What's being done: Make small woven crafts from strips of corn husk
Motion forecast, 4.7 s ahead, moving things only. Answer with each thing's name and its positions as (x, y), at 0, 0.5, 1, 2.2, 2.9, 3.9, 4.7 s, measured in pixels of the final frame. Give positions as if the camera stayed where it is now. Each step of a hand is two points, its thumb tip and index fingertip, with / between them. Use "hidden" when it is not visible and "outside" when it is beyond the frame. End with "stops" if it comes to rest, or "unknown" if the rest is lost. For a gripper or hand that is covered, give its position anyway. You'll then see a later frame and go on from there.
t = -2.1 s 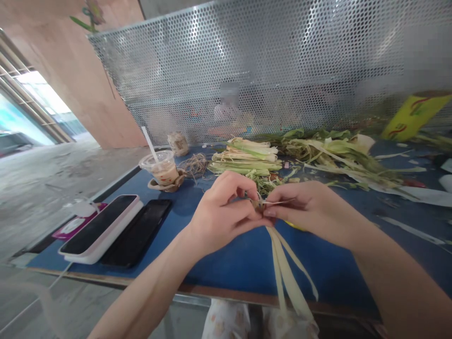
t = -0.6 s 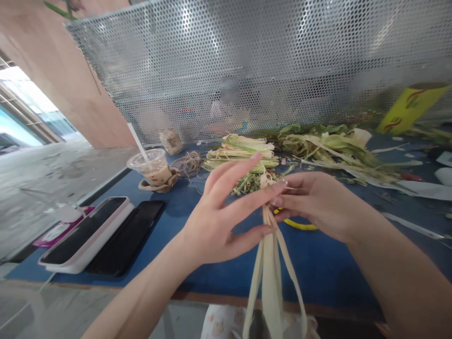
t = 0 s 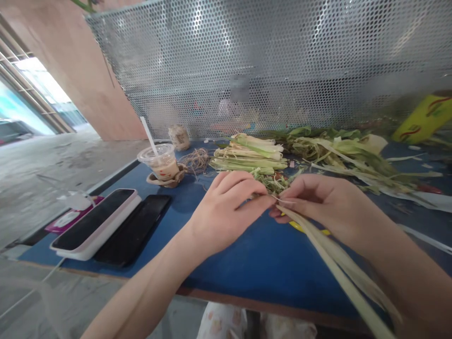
tied bundle of pale corn husk strips: (321, 245) (311, 242) (288, 225) (290, 240) (279, 224) (296, 237) (277, 213)
left hand: (269, 202)/(272, 203) (266, 203)/(272, 201) (266, 200)/(273, 208) (268, 211)/(273, 211) (252, 195)/(257, 202) (252, 187)/(248, 195) (236, 183)/(234, 187)
right hand: (278, 201)/(286, 204) (280, 202)/(281, 207) (293, 218)/(275, 218) (295, 241)/(288, 232) (283, 201)/(283, 212) (268, 191)/(268, 194) (253, 186)/(259, 191)

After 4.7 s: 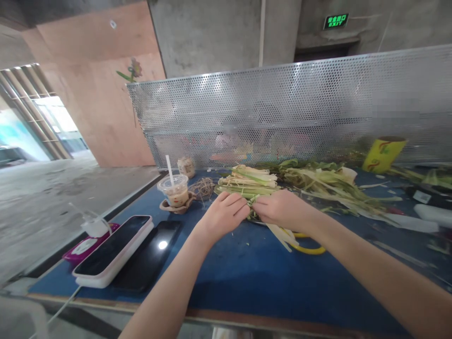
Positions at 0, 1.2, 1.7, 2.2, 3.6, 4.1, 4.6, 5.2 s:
tied bundle of pale corn husk strips: (279, 231) (262, 234) (272, 241) (263, 209) (270, 233) (267, 233) (262, 227) (270, 241)
scissors with red and yellow handles: (300, 242) (300, 242) (300, 242) (300, 242) (300, 242) (288, 229) (284, 217) (278, 196)
left hand: (246, 207)/(243, 211) (244, 203)/(244, 207) (247, 204)/(251, 202) (257, 212)/(253, 205) (251, 208)/(255, 217) (246, 207)/(248, 208) (242, 203)/(246, 203) (248, 204)/(251, 199)
right hand: (259, 209)/(263, 213) (256, 206)/(257, 206) (258, 213)/(254, 209) (262, 213)/(258, 209) (272, 215)/(270, 216) (292, 230)/(292, 224) unknown

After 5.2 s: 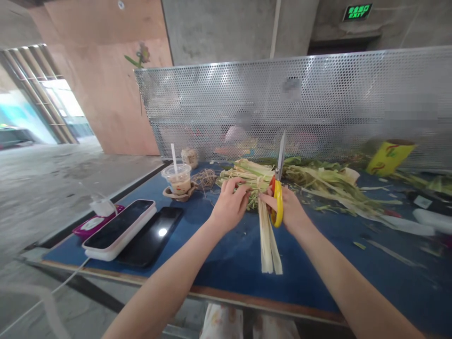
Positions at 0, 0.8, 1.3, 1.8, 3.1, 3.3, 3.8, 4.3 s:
tied bundle of pale corn husk strips: (266, 231) (258, 224) (260, 225) (259, 226) (250, 228) (250, 229) (250, 229) (258, 214)
scissors with red and yellow handles: (278, 188) (279, 194) (293, 233) hidden (289, 219) (279, 213) (247, 205) (273, 192)
left hand: (248, 195)/(251, 191) (248, 196)/(251, 197) (249, 196)/(250, 196) (250, 195)/(250, 196) (246, 191)/(246, 193) (232, 186)/(235, 186) (229, 190)/(233, 187) (244, 192)/(244, 192)
right hand: (259, 194)/(271, 199) (268, 200)/(276, 207) (287, 223)/(300, 265) unknown

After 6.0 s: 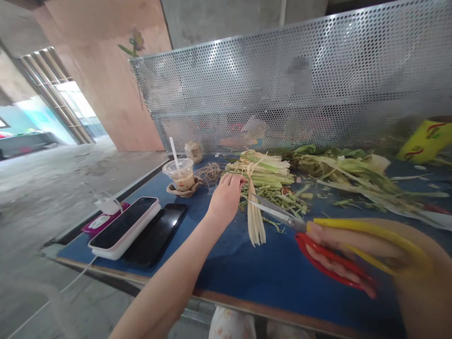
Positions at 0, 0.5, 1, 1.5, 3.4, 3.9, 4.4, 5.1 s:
tied bundle of pale corn husk strips: (254, 209) (255, 209) (254, 207) (254, 207) (251, 205) (251, 205) (245, 207) (229, 152)
scissors with red and yellow handles: hidden hidden (293, 215) (288, 212) hidden hidden (334, 192) (349, 202)
left hand: (243, 183)/(244, 184) (245, 184)/(247, 185) (241, 183)/(243, 181) (243, 183)/(243, 182) (384, 172)/(395, 159) (235, 175)/(258, 161) (223, 186)/(235, 184) (211, 153)/(217, 152)

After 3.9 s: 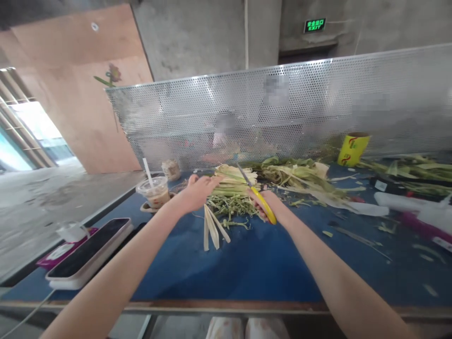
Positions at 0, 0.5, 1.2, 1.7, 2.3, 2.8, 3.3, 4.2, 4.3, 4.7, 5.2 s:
tied bundle of pale corn husk strips: (211, 222) (208, 216) (188, 172) (174, 169) (178, 174) (191, 178) (207, 194) (200, 209) (200, 210) (211, 203) (210, 206)
scissors with red and yellow handles: hidden (283, 196) (294, 202) (316, 247) stops
left hand: (204, 189)/(224, 176) (194, 200)/(205, 198) (181, 172)/(186, 171) (178, 185)/(180, 179) (180, 188)/(184, 182) (193, 188)/(199, 193) (212, 203)/(215, 197) (215, 200)/(214, 208) (216, 202)/(214, 208) (218, 201)/(218, 207) (225, 209)/(223, 210)

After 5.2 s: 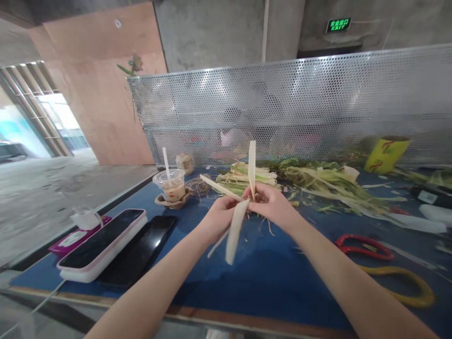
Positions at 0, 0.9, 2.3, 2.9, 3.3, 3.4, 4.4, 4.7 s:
tied bundle of pale corn husk strips: (244, 200) (249, 198) (233, 194) (234, 192) (234, 189) (238, 185) (233, 188) (244, 195)
left hand: (255, 205)/(250, 207) (257, 200)/(249, 198) (236, 191)/(242, 186) (234, 197)/(242, 183) (239, 191)/(234, 166) (240, 195)/(236, 167) (239, 187)/(242, 177) (244, 192)/(237, 169)
right hand: (247, 205)/(246, 198) (251, 189)/(257, 190) (243, 213)/(235, 208) (244, 211)/(237, 188) (248, 201)/(239, 195) (252, 194)/(243, 190) (258, 197)/(253, 197) (250, 197)/(249, 202)

